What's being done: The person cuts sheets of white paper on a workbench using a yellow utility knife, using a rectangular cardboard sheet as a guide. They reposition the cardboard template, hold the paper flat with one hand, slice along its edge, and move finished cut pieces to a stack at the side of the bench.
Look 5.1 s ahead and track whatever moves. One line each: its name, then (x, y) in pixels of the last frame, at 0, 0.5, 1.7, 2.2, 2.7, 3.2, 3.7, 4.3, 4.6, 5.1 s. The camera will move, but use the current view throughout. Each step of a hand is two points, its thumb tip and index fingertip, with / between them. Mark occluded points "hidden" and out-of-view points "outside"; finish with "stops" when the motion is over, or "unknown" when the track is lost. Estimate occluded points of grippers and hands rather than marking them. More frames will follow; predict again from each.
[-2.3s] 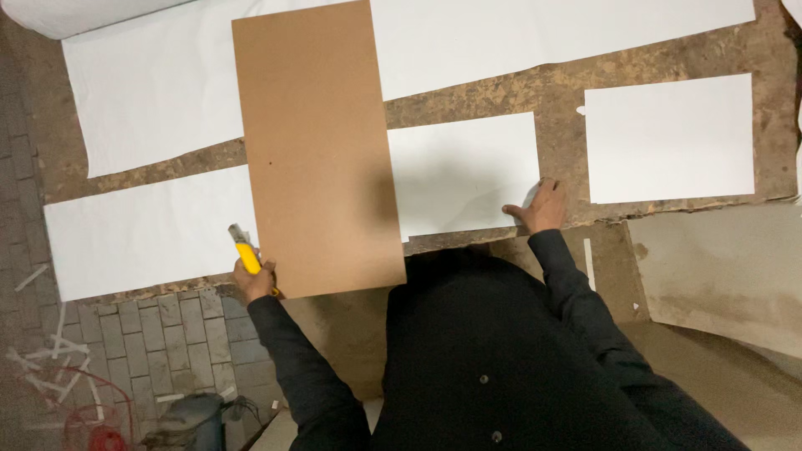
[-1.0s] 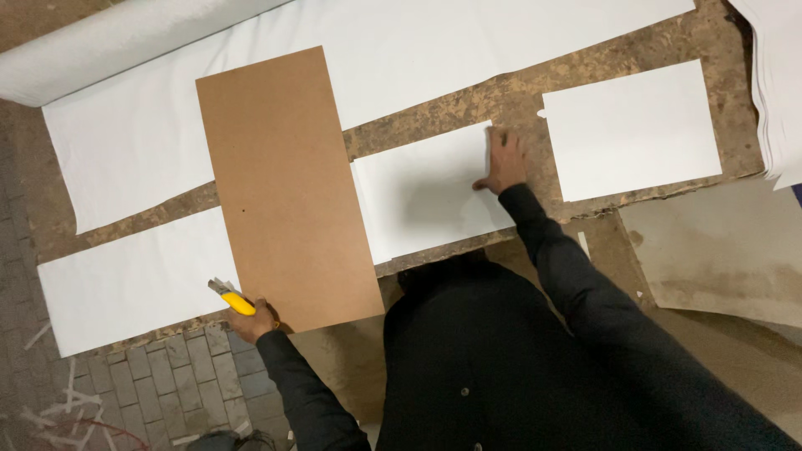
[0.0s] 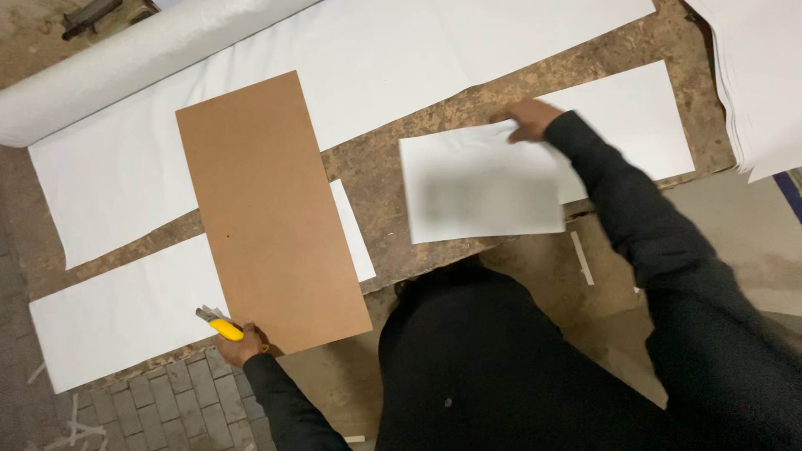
brown cardboard sheet: (272, 213) (274, 207) (269, 211) (269, 220) (271, 217) (272, 205) (336, 183) (378, 165) (383, 170) (386, 170)
yellow utility knife: (223, 327) (227, 322) (220, 320) (219, 320) (218, 317) (213, 318) (275, 293) (335, 237) (338, 231) (342, 234)
long white paper strip: (135, 311) (135, 311) (135, 311) (141, 310) (145, 308) (158, 304) (185, 291) (204, 280) stops
cut white paper sheet: (482, 183) (608, 135) (614, 131) stops
left hand: (248, 315)/(226, 323) (252, 312)/(236, 318) (243, 315)/(231, 327) (241, 317)/(230, 321) (238, 313)/(234, 321) (243, 317)/(229, 312) (303, 294)/(283, 284) (351, 245)/(321, 227) (355, 241)/(327, 220) (361, 244)/(333, 221)
right hand: (507, 143)/(489, 120) (641, 88)/(639, 64) (321, 230)/(333, 215) (313, 189)/(324, 180) (326, 186)/(332, 176) (409, 159)/(416, 147) (433, 152)/(437, 142) (450, 194)/(437, 148) (468, 210)/(442, 151) (474, 209)/(450, 152)

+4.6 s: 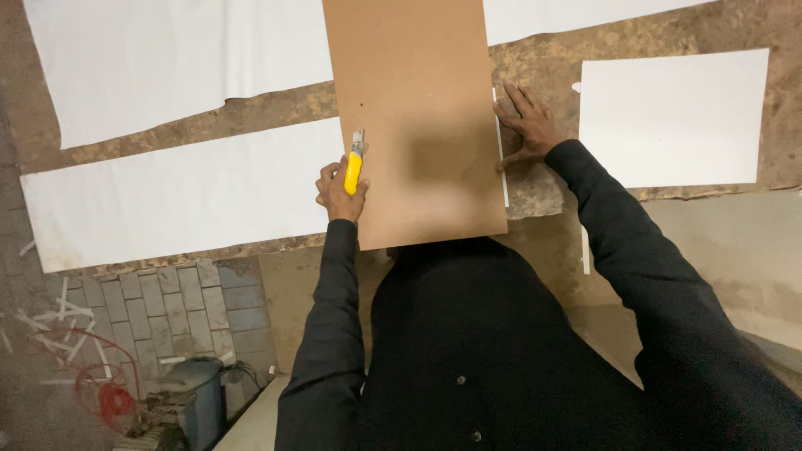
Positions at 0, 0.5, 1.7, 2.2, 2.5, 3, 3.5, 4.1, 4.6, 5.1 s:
yellow utility knife: (353, 168) (357, 171) (356, 171) (354, 172) (354, 172) (354, 171) (359, 171) (328, 147) (340, 135) (358, 231)
left hand: (369, 183)/(344, 154) (374, 187)/(349, 156) (373, 189)/(353, 159) (372, 192)/(355, 165) (370, 191)/(354, 163) (373, 189)/(353, 162) (375, 187)/(350, 156) (342, 148)/(317, 135) (351, 146)/(331, 124) (363, 253)/(351, 226)
right hand: (496, 174)/(484, 102) (502, 175)/(492, 105) (506, 175)/(494, 103) (506, 175)/(495, 105) (507, 176)/(495, 106) (506, 173)/(496, 104) (501, 167)/(495, 100) (393, 212)/(366, 140) (387, 217)/(364, 140) (393, 212)/(367, 139)

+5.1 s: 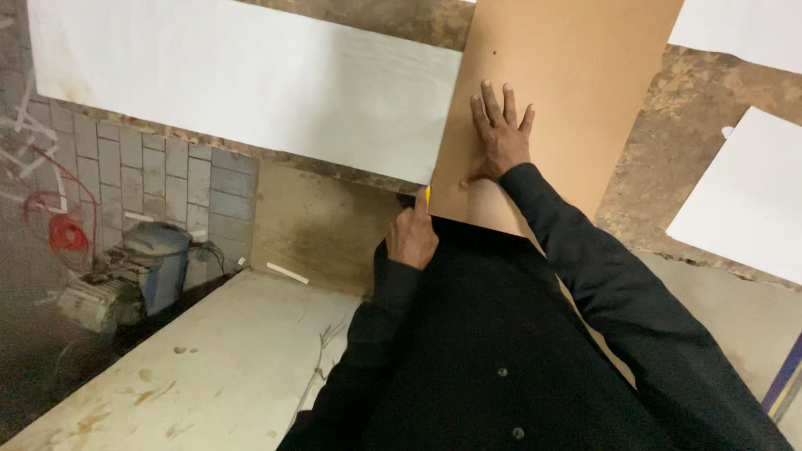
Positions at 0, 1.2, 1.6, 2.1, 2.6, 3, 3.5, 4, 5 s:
brown cardboard sheet: (554, 85) (542, 79) (420, 32) (401, 33) (401, 34) (400, 31) (400, 28) (405, 26) (404, 33)
yellow utility knife: (427, 195) (419, 145) (292, 125) (276, 117) (278, 118) (277, 117) (280, 116) (288, 117) (282, 108)
cut white paper sheet: hidden (621, 146) (543, 145) (526, 145) (529, 145) (677, 153) (736, 220) (740, 205) (750, 194)
left hand: (424, 219)/(422, 187) (429, 161)/(413, 139) (312, 141)/(287, 122) (303, 125)/(277, 110) (304, 124)/(276, 110) (304, 123)/(276, 108) (307, 118)/(280, 103) (317, 121)/(289, 109) (312, 118)/(290, 105)
right hand: (467, 187)/(476, 97) (563, 215)/(583, 196) (516, 186)/(559, 160) (581, 136)/(626, 81) (609, 110)/(632, 98) (789, 199)/outside outside outside (578, 190)/(598, 162)

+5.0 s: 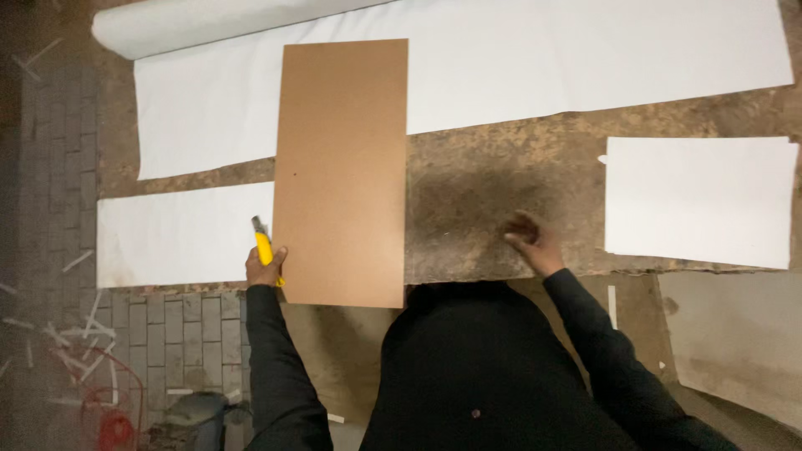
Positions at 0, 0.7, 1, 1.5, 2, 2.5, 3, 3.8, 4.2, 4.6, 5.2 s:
brown cardboard sheet: (341, 170) (262, 205) (261, 206) (271, 204) (332, 180) (454, 167) (464, 175) stops
yellow utility knife: (263, 244) (194, 289) (194, 291) (208, 299) (261, 290) (381, 241) (397, 235) (395, 233) (397, 235) stops
long white paper strip: (186, 236) (146, 248) (156, 246) (390, 208) (276, 215) stops
left hand: (286, 245)/(270, 241) (216, 280)/(204, 278) (215, 281)/(203, 279) (234, 294)/(220, 291) (286, 286)/(271, 280) (398, 245)/(375, 232) (410, 250)/(393, 226) (410, 249)/(393, 225) stops
right hand: (508, 236)/(516, 210) (363, 225)/(377, 214) (347, 224)/(352, 217) (465, 195)/(472, 189) (533, 212)/(546, 193) (535, 211)/(540, 187) (536, 225)/(534, 187) (539, 244)/(534, 188) (541, 245)/(534, 191) (542, 244)/(536, 190) (475, 265)/(479, 200)

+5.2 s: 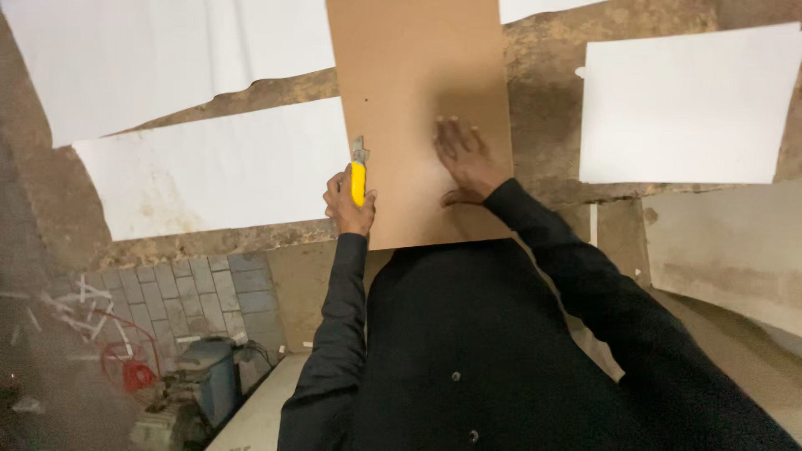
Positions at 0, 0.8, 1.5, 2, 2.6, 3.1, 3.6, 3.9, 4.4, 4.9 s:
brown cardboard sheet: (425, 108) (424, 96) (423, 97) (419, 99) (399, 93) (263, 110) (237, 122) (240, 123) (241, 120) (244, 118)
yellow utility knife: (358, 179) (336, 116) (352, 211) (333, 239) (322, 211) (188, 236) (187, 242) (186, 242) (189, 241) (194, 241)
cut white paper sheet: hidden hidden hidden hidden (493, 140) (428, 143) (417, 149) (414, 151) (520, 161) (662, 112)
left hand: (374, 195)/(349, 164) (345, 125)/(323, 101) (358, 230)/(346, 205) (342, 246)/(326, 228) (335, 217)/(315, 204) (212, 232)/(180, 232) (206, 231)/(168, 233) (206, 229)/(176, 231) (209, 227)/(172, 230) (216, 225)/(181, 233)
right hand: (439, 205)/(437, 134) (395, 206)/(370, 130) (398, 206)/(371, 130) (401, 198)/(403, 141) (476, 239)/(479, 209) (470, 164)/(509, 149) (438, 138)/(441, 68) (437, 132)/(439, 80) (558, 146)/(545, 102) (723, 83)/(740, 30)

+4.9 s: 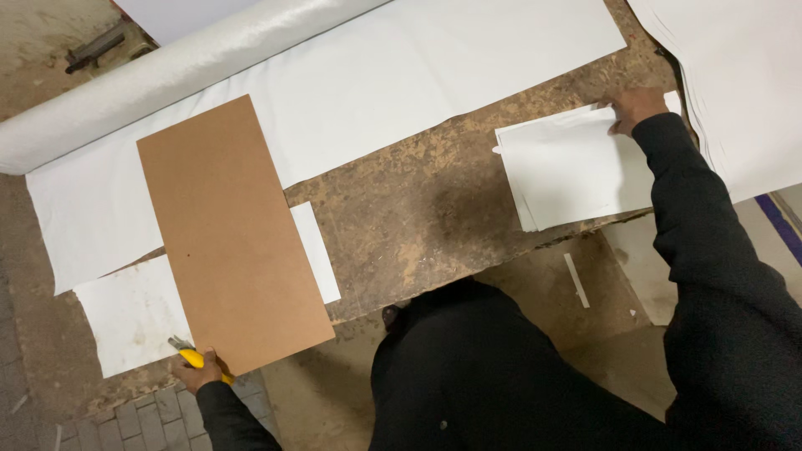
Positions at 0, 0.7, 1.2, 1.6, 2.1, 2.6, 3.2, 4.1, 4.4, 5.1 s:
brown cardboard sheet: (234, 234) (234, 236) (230, 239) (222, 244) (222, 245) (224, 248) (220, 260) (340, 199) (345, 198) (343, 209)
yellow utility knife: (190, 356) (192, 352) (189, 357) (188, 359) (187, 360) (187, 358) (178, 400) (293, 299) (291, 266) (285, 270)
long white paper strip: (132, 314) (132, 314) (132, 314) (132, 314) (132, 314) (119, 326) (315, 252) (212, 278) stops
left hand: (211, 336)/(178, 350) (207, 336)/(179, 344) (201, 345)/(171, 352) (204, 347)/(177, 354) (203, 352)/(182, 355) (204, 351)/(183, 348) (201, 390)/(176, 386) (304, 308)/(285, 286) (304, 274)/(283, 254) (301, 278)/(279, 252)
right hand: (605, 136)/(600, 101) (468, 221)/(470, 192) (370, 273)/(369, 253) (333, 270)/(334, 264) (299, 256)/(306, 244) (281, 238)/(297, 211) (345, 206)/(356, 172) (407, 250)/(400, 195) (407, 250)/(402, 195) (423, 259)/(403, 204)

